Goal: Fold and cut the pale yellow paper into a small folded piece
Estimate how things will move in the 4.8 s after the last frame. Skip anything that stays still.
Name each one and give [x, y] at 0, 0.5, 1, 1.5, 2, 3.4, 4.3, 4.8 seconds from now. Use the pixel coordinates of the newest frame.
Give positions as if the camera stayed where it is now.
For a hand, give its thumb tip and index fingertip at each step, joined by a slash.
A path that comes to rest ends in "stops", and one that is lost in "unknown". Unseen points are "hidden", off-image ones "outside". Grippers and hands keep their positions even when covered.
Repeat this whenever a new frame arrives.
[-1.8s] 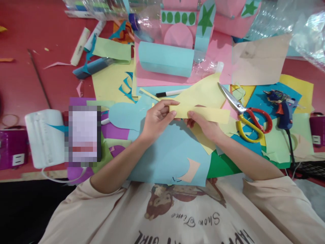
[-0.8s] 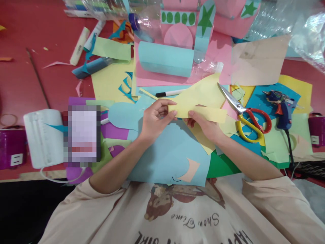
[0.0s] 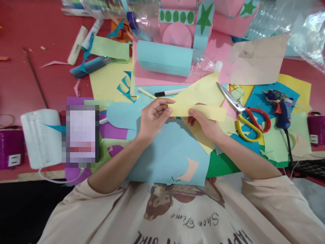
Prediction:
pale yellow paper strip: [197, 111] [198, 110] [198, 111] [198, 111] [197, 112] [194, 114] [191, 115] [175, 120]
left hand: [175, 108]/[173, 104] [174, 108]/[168, 96] [178, 108]/[175, 115] [173, 105]/[175, 108] [181, 113]/[178, 117] stops
right hand: [189, 108]/[188, 120] [190, 107]/[191, 117] [190, 108]/[191, 118] [189, 108]/[191, 118] [189, 110]/[190, 122] [188, 112]/[189, 125] [193, 111]/[193, 117] [186, 116]/[190, 118]

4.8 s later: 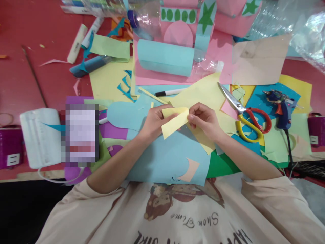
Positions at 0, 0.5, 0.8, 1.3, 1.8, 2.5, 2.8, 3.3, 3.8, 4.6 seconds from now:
pale yellow paper strip: [176, 120] [175, 116] [174, 117] [178, 115] [179, 109] [180, 110] stops
left hand: [183, 115]/[177, 116] [183, 119]/[177, 116] [182, 117]/[178, 115] [178, 111]/[178, 112] [179, 108]/[174, 101] [179, 108]/[175, 104] [178, 109]/[176, 104] [177, 109]/[176, 105] [178, 110]/[178, 106] [175, 107]/[177, 104]
right hand: [187, 116]/[191, 118] [188, 112]/[192, 116] [188, 112]/[192, 116] [188, 111]/[192, 115] [190, 109]/[194, 113] [192, 107]/[195, 113] [192, 107]/[195, 113] [193, 107]/[196, 109] [193, 108]/[197, 112] [192, 106]/[199, 120]

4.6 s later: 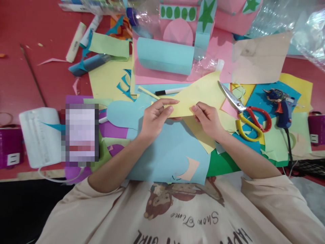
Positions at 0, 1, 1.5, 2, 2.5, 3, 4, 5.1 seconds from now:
pale yellow paper strip: [182, 110] [184, 108] [187, 131] [182, 122] [184, 122] [186, 118] [187, 123] [186, 122]
scissors with red and yellow handles: [242, 110] [242, 110] [242, 110] [242, 110] [242, 110] [242, 110] [243, 111] [226, 146]
small pink paper scrap: [229, 108] [229, 108] [229, 108] [229, 108] [229, 108] [229, 108] [229, 108] [208, 139]
left hand: [175, 106]/[176, 103] [176, 108]/[176, 103] [184, 122]/[182, 124] [187, 119]/[189, 125] [190, 124]/[194, 131] [190, 118]/[192, 130] [194, 119]/[191, 124] [194, 121]/[193, 127]
right hand: [192, 105]/[199, 119] [197, 104]/[202, 119] [186, 116]/[187, 122] [188, 116]/[195, 119] [187, 113]/[193, 117] [195, 105]/[194, 113] [244, 124]/[245, 105] [231, 160]/[219, 149]

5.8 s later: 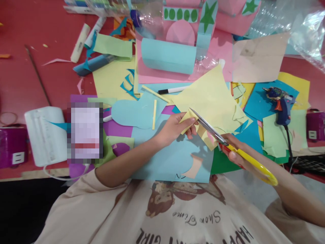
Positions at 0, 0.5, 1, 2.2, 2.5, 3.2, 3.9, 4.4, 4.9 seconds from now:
pale yellow paper strip: [188, 121] [188, 121] [188, 122] [186, 122] [185, 122] [186, 121] [185, 114] [183, 108] [194, 98]
scissors with red and yellow handles: [224, 142] [224, 142] [223, 142] [221, 142] [222, 142] [234, 123] [247, 104] stops
small pink paper scrap: [212, 136] [212, 136] [211, 136] [214, 134] [215, 133] [228, 118] [241, 103] stops
left hand: [197, 118]/[195, 125] [197, 119]/[195, 125] [198, 118]/[195, 125] [193, 115]/[194, 125] [192, 116]/[193, 126] [192, 114]/[194, 123] [184, 105]/[194, 108] [181, 100]/[191, 94] [186, 108]/[184, 99]

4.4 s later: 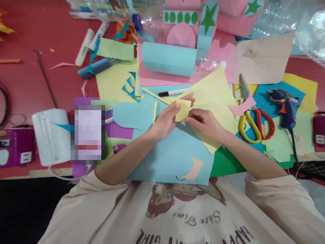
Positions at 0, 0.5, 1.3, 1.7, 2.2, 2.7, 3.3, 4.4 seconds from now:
pale yellow paper strip: [183, 110] [194, 101] [193, 109] [188, 109] [191, 107] [197, 100] [198, 103] [195, 106]
left hand: [180, 103]/[191, 96] [186, 110]/[184, 102] [187, 109]/[188, 108] [187, 114]/[186, 103] [189, 116]/[188, 105] [193, 118]/[192, 124] [192, 121]/[197, 114] [193, 113]/[197, 95]
right hand: [184, 118]/[189, 123] [195, 109]/[202, 115] [195, 113]/[193, 115] [196, 112]/[197, 112] [197, 109]/[192, 110] [202, 101]/[198, 98] [200, 105]/[200, 96] [199, 110]/[197, 99]

